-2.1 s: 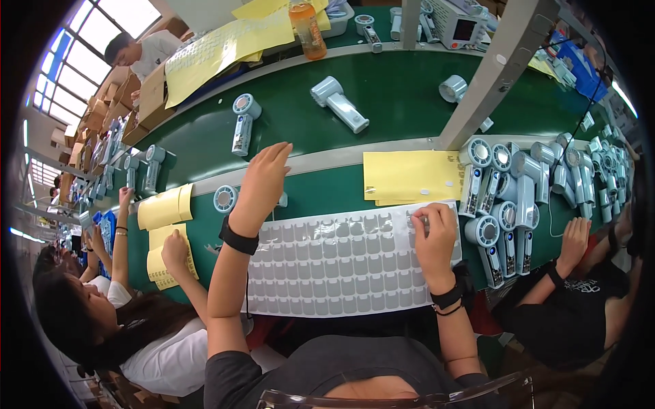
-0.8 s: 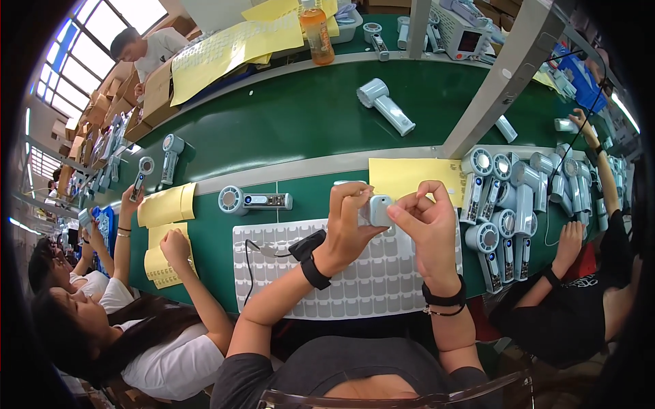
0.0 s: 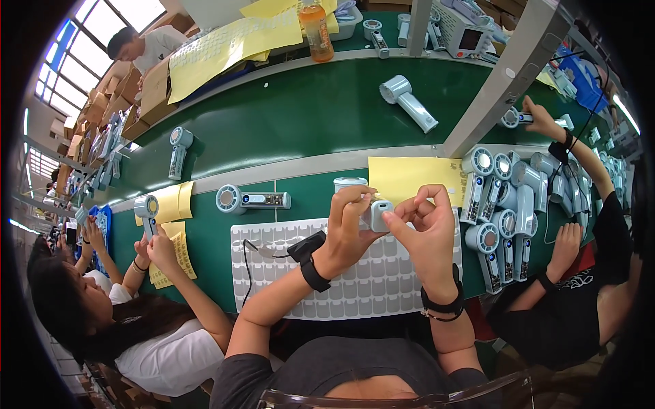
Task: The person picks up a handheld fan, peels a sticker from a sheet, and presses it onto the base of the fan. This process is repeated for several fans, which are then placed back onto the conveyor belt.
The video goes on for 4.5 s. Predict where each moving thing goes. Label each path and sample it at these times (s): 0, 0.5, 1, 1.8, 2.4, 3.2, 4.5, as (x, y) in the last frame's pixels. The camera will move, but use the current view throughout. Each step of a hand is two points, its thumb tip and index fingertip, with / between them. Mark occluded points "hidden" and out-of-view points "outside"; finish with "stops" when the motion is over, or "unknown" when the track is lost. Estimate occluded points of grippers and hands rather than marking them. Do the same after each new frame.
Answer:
light blue handheld fan: (369, 208) (329, 113) (328, 107) stops
light blue handheld fan: (252, 199) (252, 199) (252, 199) (298, 177) (357, 211) hidden (404, 105)
light blue handheld fan: (179, 151) (179, 151) (179, 151) (179, 151) (179, 151) (179, 151) (272, 112)
left hand: (389, 218)/(371, 198) (355, 140)/(364, 132) (336, 133)/(345, 107) (322, 176)/(303, 145) (365, 228)/(371, 196) unknown
right hand: (384, 216)/(414, 197) (410, 218)/(416, 213) (394, 228)/(395, 222) (395, 228)/(401, 224) (389, 228)/(402, 209) (382, 224)/(409, 200) (383, 229)/(385, 221)

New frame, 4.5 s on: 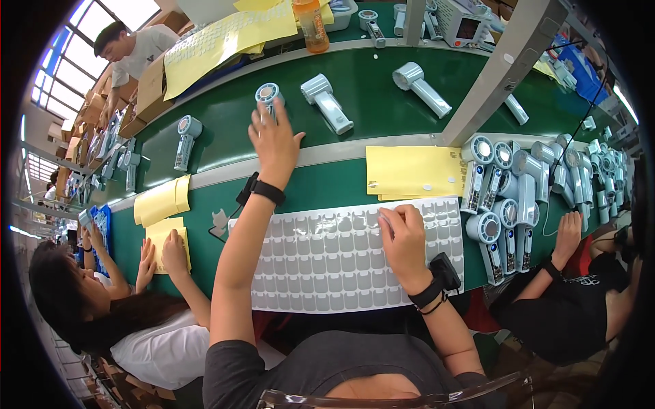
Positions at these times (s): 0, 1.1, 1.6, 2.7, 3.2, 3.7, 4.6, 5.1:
light blue handheld fan: (268, 104) (332, 196) (325, 198) hidden (315, 196) (322, 199) (318, 90) (390, 91)
light blue handheld fan: (186, 141) (186, 141) (186, 141) (186, 141) (186, 141) (186, 141) (186, 141) (297, 100)
gray sticker: hidden (379, 221) (363, 213) (362, 212) (362, 212) (361, 213) hidden hidden
left hand: (296, 131)/(292, 103) (365, 211)/(352, 182) (370, 218)/(357, 190) unknown
right hand: (382, 221)/(384, 213) (388, 218)/(394, 210) (371, 210)/(396, 186) (370, 210)/(396, 190) (369, 211)/(396, 192) (366, 210)/(394, 193) (369, 223)/(370, 214) (365, 224)/(367, 216)

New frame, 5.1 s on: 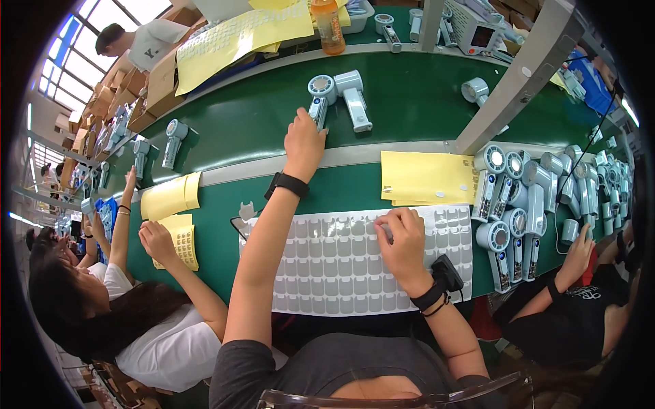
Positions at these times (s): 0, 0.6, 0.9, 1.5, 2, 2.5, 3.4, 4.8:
light blue handheld fan: (319, 101) (323, 183) (352, 207) (352, 206) (354, 206) (323, 115) (294, 109) (294, 109)
light blue handheld fan: (174, 142) (174, 142) (174, 142) (174, 142) (174, 142) (174, 142) (174, 142) (250, 112)
left hand: (320, 130)/(306, 109) (345, 173)/(328, 161) (375, 207)/(366, 188) (379, 211)/(369, 192) (380, 219)/(370, 192) (356, 135)/(364, 122) (289, 144)/(301, 115) (255, 126)/(241, 124)
right hand: (378, 227)/(379, 219) (383, 223)/(386, 220) (384, 215)/(394, 200) (380, 211)/(403, 191) (376, 212)/(403, 195) (372, 216)/(380, 206) (316, 237)/(312, 223) (294, 219)/(300, 217)

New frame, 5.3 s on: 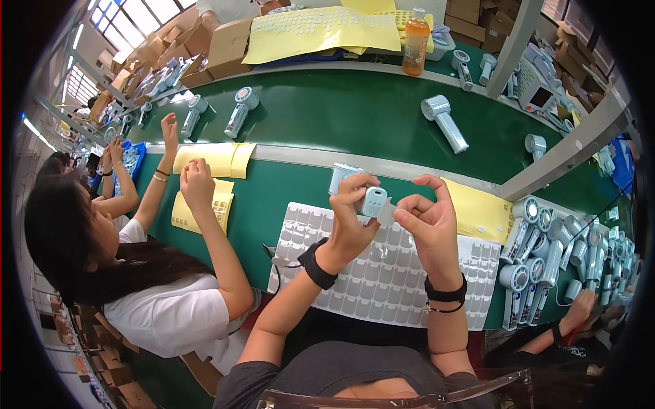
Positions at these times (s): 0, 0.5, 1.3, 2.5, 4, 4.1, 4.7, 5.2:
light blue handheld fan: (360, 191) (369, 201) (370, 200) (423, 114) stops
light blue handheld fan: (242, 110) (242, 110) (242, 110) (297, 102) (316, 156) (317, 156) (323, 158) (320, 160)
left hand: (384, 203)/(361, 186) (393, 219)/(374, 200) (393, 215)/(376, 200) (294, 122)/(279, 114) (336, 151)/(308, 138) (338, 152)/(310, 138) (329, 166)/(315, 141) (292, 172)/(305, 142)
right hand: (398, 209)/(411, 188) (393, 217)/(417, 195) (392, 212)/(419, 196) (355, 221)/(356, 220) (337, 225)/(339, 215) stops

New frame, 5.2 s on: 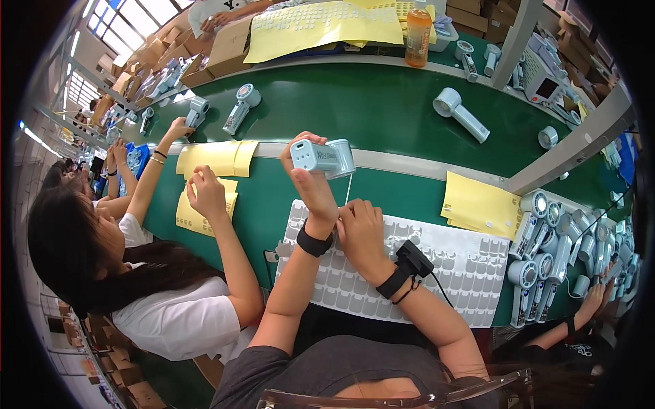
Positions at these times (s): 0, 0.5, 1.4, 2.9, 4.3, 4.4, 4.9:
light blue handheld fan: (322, 157) (346, 163) (380, 176) (386, 180) (460, 120) stops
light blue handheld fan: (242, 107) (242, 107) (242, 107) (242, 107) (339, 138) (344, 143) (396, 185)
gray sticker: hidden (376, 201) (393, 198) (394, 198) hidden hidden hidden
gray sticker: hidden hidden hidden hidden (355, 226) (358, 222) (403, 206)
left hand: (292, 172)/(306, 139) (332, 177)/(343, 145) (384, 208)/(398, 173) (409, 205)/(403, 177) (347, 134)/(326, 124) (352, 140)/(332, 128) (399, 207)/(402, 178)
right hand: (339, 223)/(340, 214) (382, 196)/(387, 194) (401, 193)/(431, 182) (416, 189)/(435, 187) (366, 222)/(369, 220) (366, 221)/(369, 219) (413, 202)/(430, 183)

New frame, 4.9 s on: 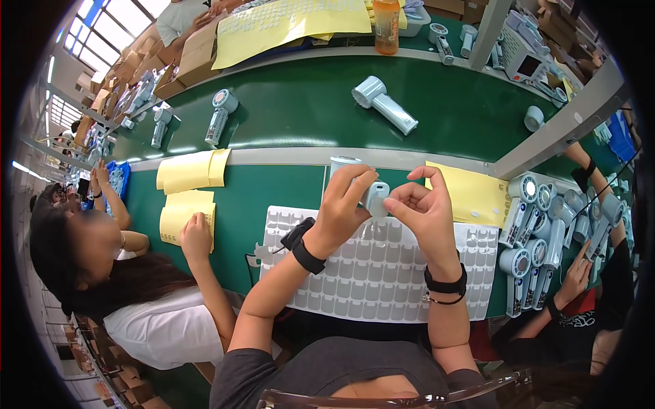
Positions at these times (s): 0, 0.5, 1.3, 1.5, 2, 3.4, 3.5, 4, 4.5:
light blue handheld fan: (363, 188) (366, 190) (365, 178) (351, 123) (350, 106) (367, 125) stops
light blue handheld fan: (220, 116) (220, 116) (220, 116) (220, 116) (220, 116) (255, 151) (257, 150) (327, 174) (338, 179)
left hand: (377, 204)/(376, 175) (382, 210)/(380, 180) (380, 202)/(387, 178) (370, 158)/(385, 139) (378, 143)/(386, 122) (262, 142)/(246, 127) (250, 153)/(247, 125) (316, 197)/(349, 153) (340, 207)/(367, 163)
right hand: (388, 201)/(406, 179) (390, 202)/(416, 182) (402, 189)/(417, 183) (410, 171)/(408, 174) (371, 191)/(374, 190) (306, 217)/(308, 214) (311, 215)/(312, 212) (361, 189)/(382, 163) (371, 190)/(403, 167)

